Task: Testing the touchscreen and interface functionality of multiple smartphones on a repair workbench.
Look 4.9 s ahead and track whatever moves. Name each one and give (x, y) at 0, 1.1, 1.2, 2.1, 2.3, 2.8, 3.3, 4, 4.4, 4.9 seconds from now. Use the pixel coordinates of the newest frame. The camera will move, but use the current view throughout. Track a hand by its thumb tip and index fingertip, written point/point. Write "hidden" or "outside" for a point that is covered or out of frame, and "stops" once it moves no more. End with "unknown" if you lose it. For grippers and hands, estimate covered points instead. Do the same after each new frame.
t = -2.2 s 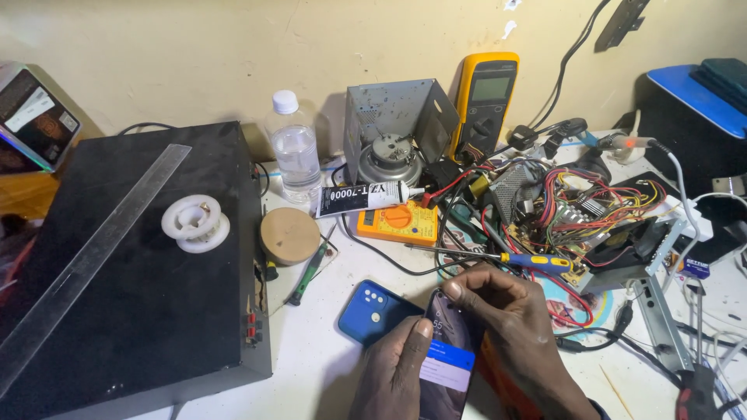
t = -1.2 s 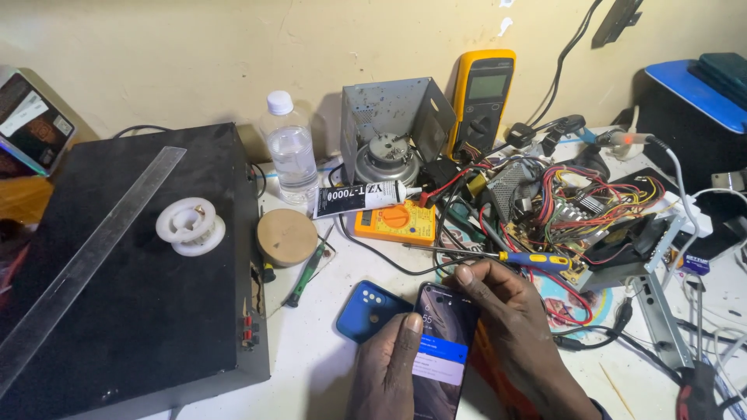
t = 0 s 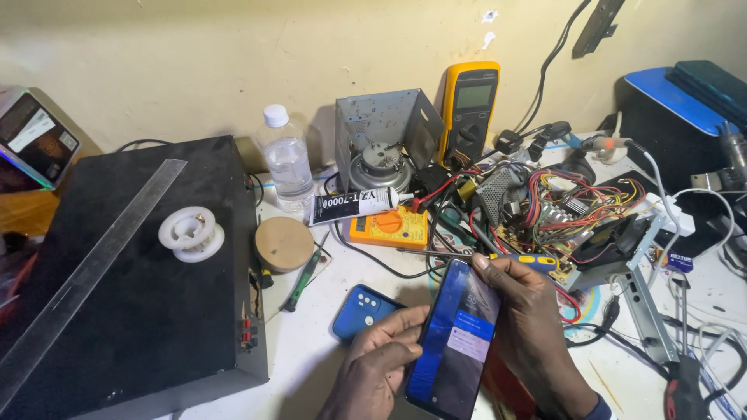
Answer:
black touchscreen smartphone: (456, 338) (416, 320) (408, 313) (394, 306) (388, 302) (385, 297) (387, 297) (409, 312) (403, 307) (398, 305)
left hand: (416, 345)/(433, 311) (391, 337)/(403, 302) (384, 323)/(395, 297) (364, 294)/(389, 285) (359, 293)/(384, 279) (382, 331)/(371, 278) (391, 360)/(372, 273) (378, 301)/(402, 292) (371, 298)/(395, 283) (363, 294)/(393, 279)
right hand: (478, 258)/(483, 284) (461, 268)/(444, 270) (458, 271)/(430, 272) (427, 300)/(405, 300) (404, 353)/(399, 303) (427, 357)/(393, 290) (439, 356)/(396, 285) (429, 293)/(432, 311) (426, 311)/(419, 296) (410, 328)/(409, 294)

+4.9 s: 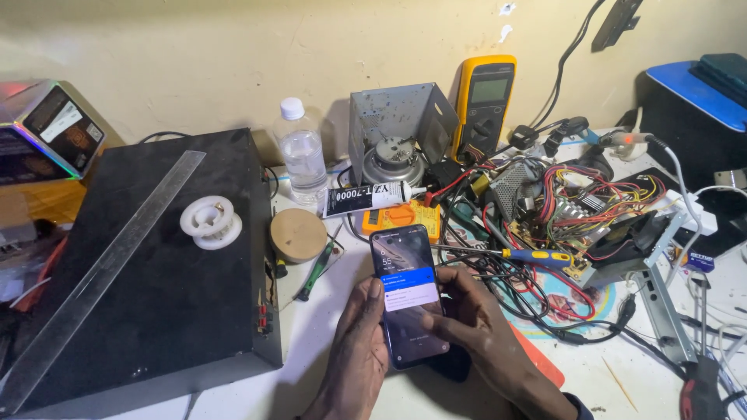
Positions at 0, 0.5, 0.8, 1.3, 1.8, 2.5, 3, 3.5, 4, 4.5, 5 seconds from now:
left hand: (376, 283)/(405, 269) (370, 282)/(396, 266) (385, 287)/(412, 274) (379, 284)/(406, 278) (378, 282)/(405, 273) (409, 312)/(407, 278) (407, 314)/(405, 278) (410, 318)/(406, 277) (412, 323)/(405, 278) (405, 346)/(399, 277) (412, 338)/(400, 278)
right hand: (421, 318)/(421, 285) (425, 328)/(410, 282) (425, 305)/(437, 297) (417, 341)/(415, 290) (441, 341)/(413, 289) (438, 306)/(435, 299) (424, 310)/(429, 299) (422, 310)/(433, 302) (425, 325)/(431, 300) (440, 338)/(430, 297) (431, 343)/(419, 292)

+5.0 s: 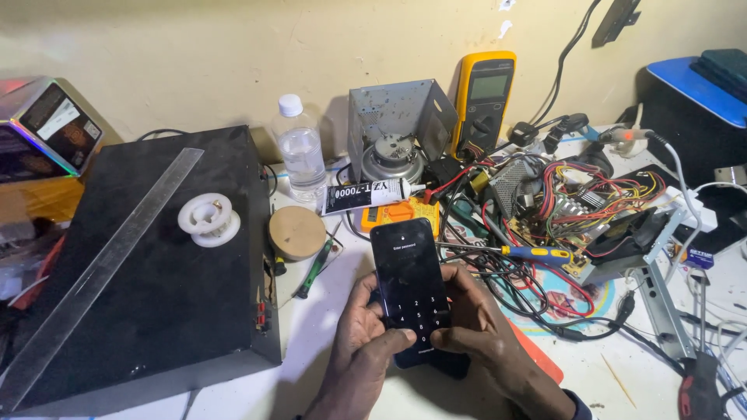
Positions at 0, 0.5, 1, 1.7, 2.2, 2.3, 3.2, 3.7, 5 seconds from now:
black touchscreen smartphone: (412, 291) (408, 286) (413, 289) (411, 288) (403, 306) (402, 307) (402, 307) (406, 293) (418, 295)
left hand: (413, 334)/(401, 274) (399, 346)/(397, 269) (402, 352)/(400, 272) (406, 332)/(399, 271) (432, 325)/(396, 265) (433, 324)/(393, 261) (435, 320)/(403, 261) (387, 284)/(382, 251) (386, 281)/(415, 262)
right hand: (432, 339)/(420, 288) (442, 337)/(417, 279) (425, 320)/(422, 287) (428, 325)/(420, 286) (439, 287)/(427, 299) (438, 288)/(427, 300) (438, 291)/(436, 307) (443, 296)/(424, 277) (423, 305)/(423, 285)

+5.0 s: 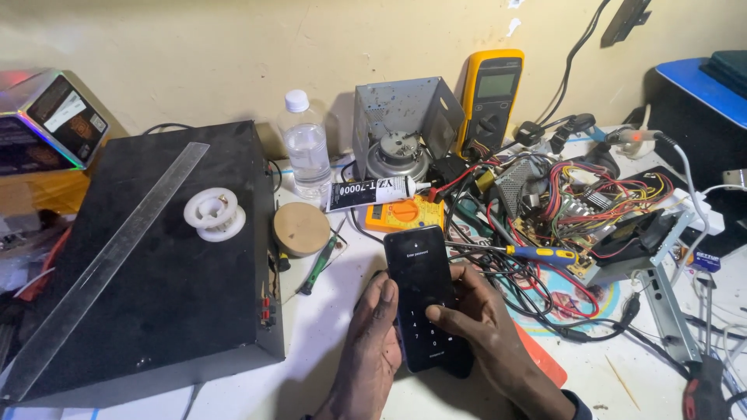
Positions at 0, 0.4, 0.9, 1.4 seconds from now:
left hand: (393, 282)/(421, 263) (389, 280)/(420, 265) (387, 279)/(419, 256) (379, 276)/(404, 245)
right hand: (429, 307)/(429, 286) (441, 313)/(430, 288) (443, 313)/(427, 286) (450, 343)/(419, 278)

